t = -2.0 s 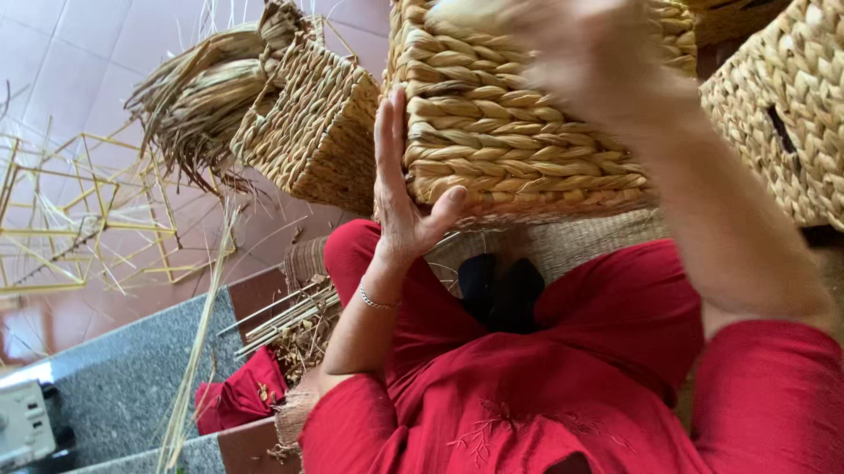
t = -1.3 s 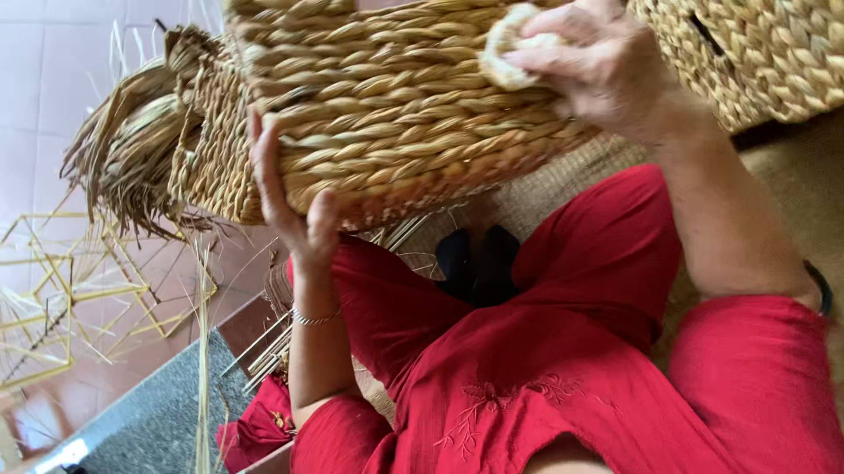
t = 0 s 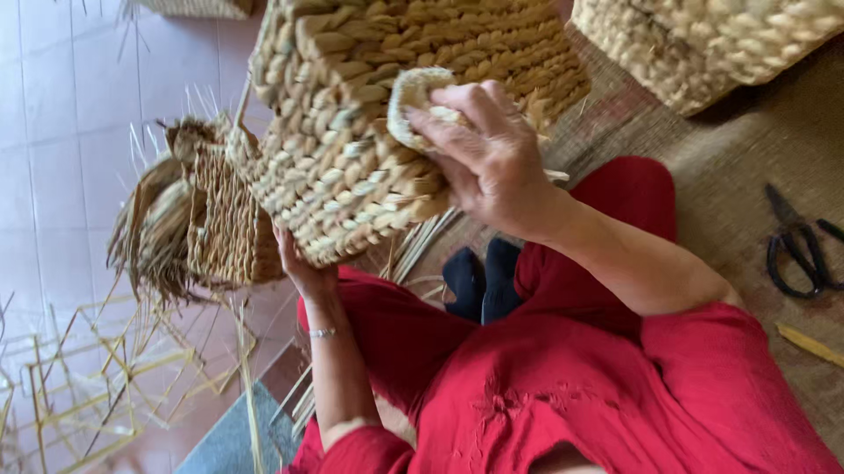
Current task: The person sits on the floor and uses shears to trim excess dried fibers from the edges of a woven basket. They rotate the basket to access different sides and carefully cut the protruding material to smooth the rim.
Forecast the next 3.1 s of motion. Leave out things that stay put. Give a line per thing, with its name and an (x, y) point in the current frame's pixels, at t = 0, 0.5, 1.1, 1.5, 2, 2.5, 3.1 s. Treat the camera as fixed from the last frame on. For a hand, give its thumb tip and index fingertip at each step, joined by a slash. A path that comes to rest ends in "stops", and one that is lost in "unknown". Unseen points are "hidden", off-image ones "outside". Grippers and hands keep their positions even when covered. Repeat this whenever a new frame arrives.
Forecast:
large rectangular woven basket: (402, 112) (397, 137) (375, 143) (386, 145) (406, 173) (410, 190) (416, 209)
cream wiping cloth: (425, 108) (386, 169) (591, 80) (409, 142) (442, 93) (586, 85) (604, 148)
left hand: (281, 235)/(280, 204) (275, 237)/(240, 200) (337, 223)/(237, 183) (343, 240)/(244, 196) (350, 277)/(258, 223) (332, 303)/(260, 246) (343, 344)/(275, 300)
right hand: (425, 146)/(411, 112) (394, 212)/(367, 175) (572, 84)/(564, 67) (428, 147)/(409, 143) (474, 132)/(463, 99) (598, 85)/(594, 68) (612, 131)/(612, 110)

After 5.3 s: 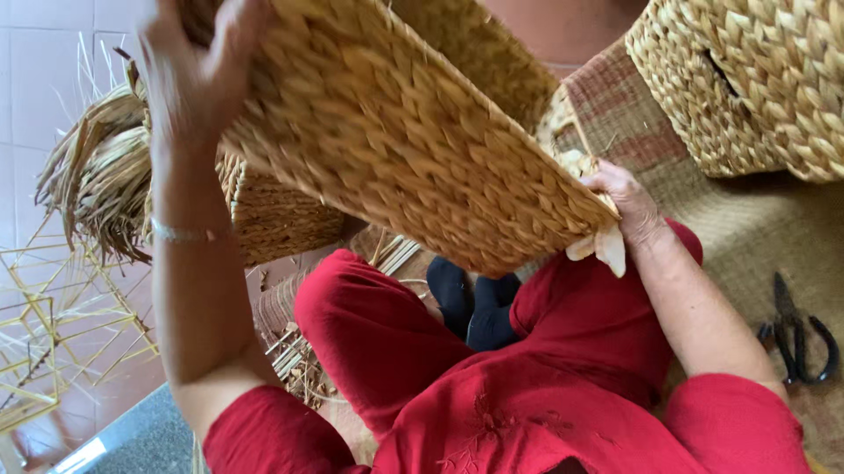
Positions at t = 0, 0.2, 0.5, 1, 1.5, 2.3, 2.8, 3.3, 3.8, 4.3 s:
large rectangular woven basket: (409, 125) (384, 54) outside outside (430, 105) stops
small narrow woven basket: (277, 217) (277, 217) (277, 217) (277, 217) (277, 217) (179, 218) (205, 205) (293, 210) (542, 203) (735, 221)
cream wiping cloth: (600, 240) (571, 183) (473, 103) (435, 126) (457, 147) (481, 175) (513, 168) (628, 179) (688, 247) (680, 326)
black-handled metal shears: (794, 336) (794, 336) (794, 336) (794, 336) (794, 336) (794, 336) (794, 336) (794, 336) (794, 336) outside
right hand: (580, 182)/(566, 169) (563, 117)/(553, 99) (481, 33)/(488, 22) (434, 78)/(474, 52) (442, 124)/(445, 111) (477, 160)/(477, 139) (511, 154)/(513, 127) (631, 170)/(644, 136) (685, 233)/(698, 206) (789, 292)/(798, 283)

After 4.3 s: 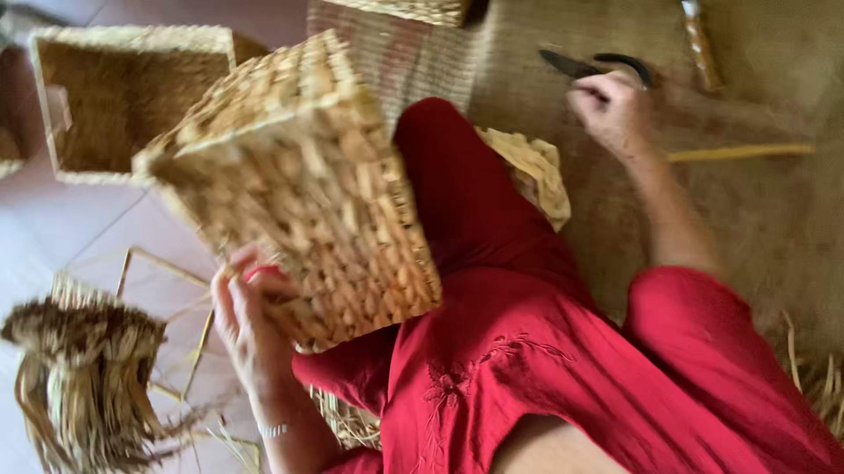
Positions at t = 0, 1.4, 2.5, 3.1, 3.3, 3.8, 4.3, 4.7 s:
small narrow woven basket: (303, 198) (321, 208) (303, 218) (301, 229) (303, 234) (304, 239) (306, 241) (285, 224)
black-handled metal shears: (600, 68) (464, 197) (353, 268) (364, 262) (366, 271) (345, 289) (240, 276) (339, 191)
left hand: (232, 278)/(257, 268) (304, 243)/(310, 244) (341, 242)/(306, 221) (339, 287)/(314, 267) (345, 295)/(318, 271) (346, 296)/(307, 269) (244, 270)/(231, 252) (176, 268)/(198, 257)
right hand: (571, 103)/(571, 91) (482, 192)/(463, 143) (426, 254)/(383, 227) (440, 252)/(379, 219) (443, 265)/(370, 233) (420, 277)/(357, 255) (353, 217)/(305, 183) (405, 200)/(367, 121)

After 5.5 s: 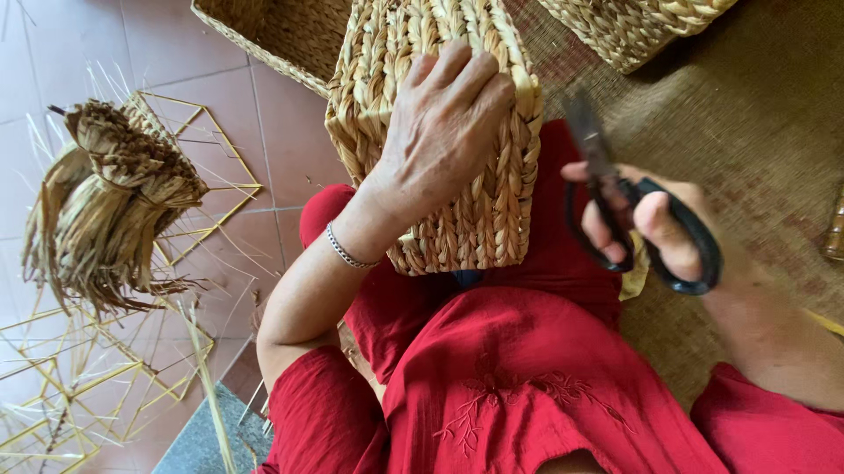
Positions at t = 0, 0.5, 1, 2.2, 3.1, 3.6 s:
small narrow woven basket: (442, 132) (442, 132) (438, 130) (449, 155) (457, 139) (451, 135)
black-handled metal shears: (620, 198) (567, 201) (552, 201) (589, 132) (525, 192) (521, 191)
left hand: (496, 108)/(505, 87) (501, 118)/(497, 105) (503, 123)/(498, 115) (361, 99)/(382, 64) (400, 187)/(398, 147) (395, 181)/(391, 145)
right hand: (644, 210)/(575, 169) (602, 198)/(519, 187) (573, 209)/(516, 179) (591, 97)/(581, 91) (513, 198)/(518, 178) (506, 196)/(513, 176)

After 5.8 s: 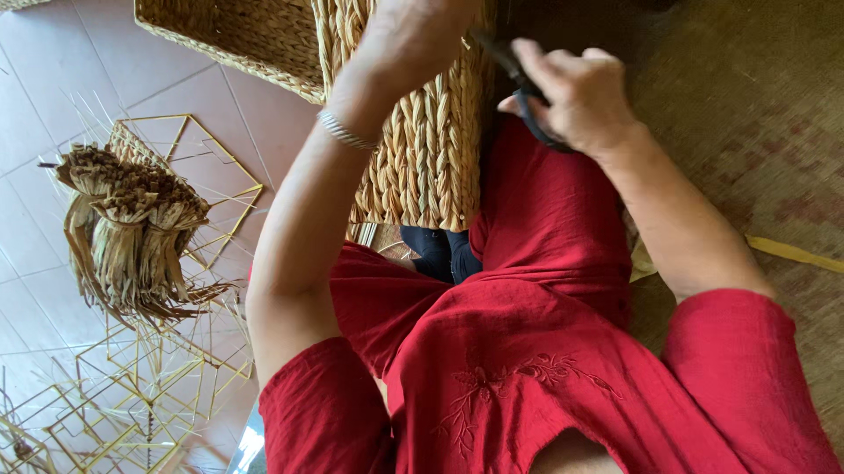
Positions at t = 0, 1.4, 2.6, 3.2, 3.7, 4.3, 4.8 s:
black-handled metal shears: (525, 90) (486, 141) (462, 131) (483, 103) (477, 103) (411, 73) (411, 78)
right hand: (505, 102)/(525, 42) (490, 170)/(459, 124) (469, 152)/(425, 118) (481, 124)/(464, 70) (476, 131)/(457, 71) (420, 91)/(377, 66) (410, 87)/(390, 65)

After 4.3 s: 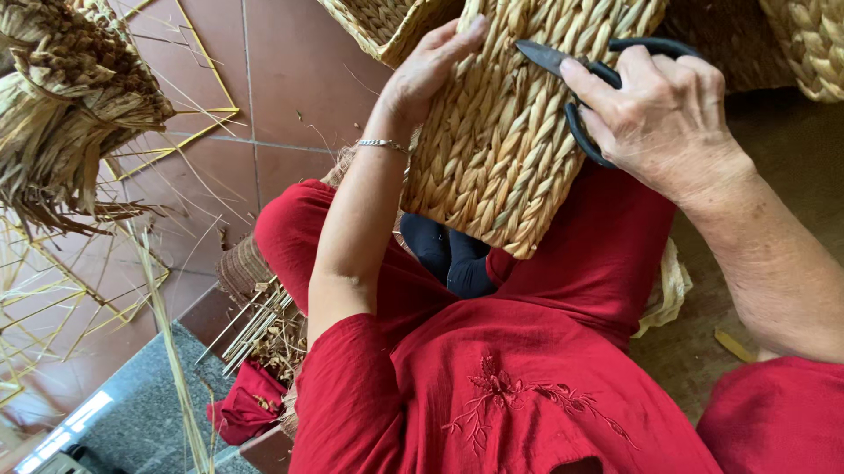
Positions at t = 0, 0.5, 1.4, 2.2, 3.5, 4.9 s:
black-handled metal shears: (593, 86) (586, 89) (575, 89) (579, 92) (570, 81) (649, 51)
left hand: (476, 29)/(490, 24) (494, 62)/(500, 46) (491, 68)/(496, 50) (489, 70)/(498, 45) (495, 55)/(498, 38) outside
right hand: (585, 105)/(565, 62) (584, 98)/(563, 65) (576, 100)/(544, 63) (577, 106)/(545, 64) (557, 101)/(556, 70) (650, 68)/(638, 19)

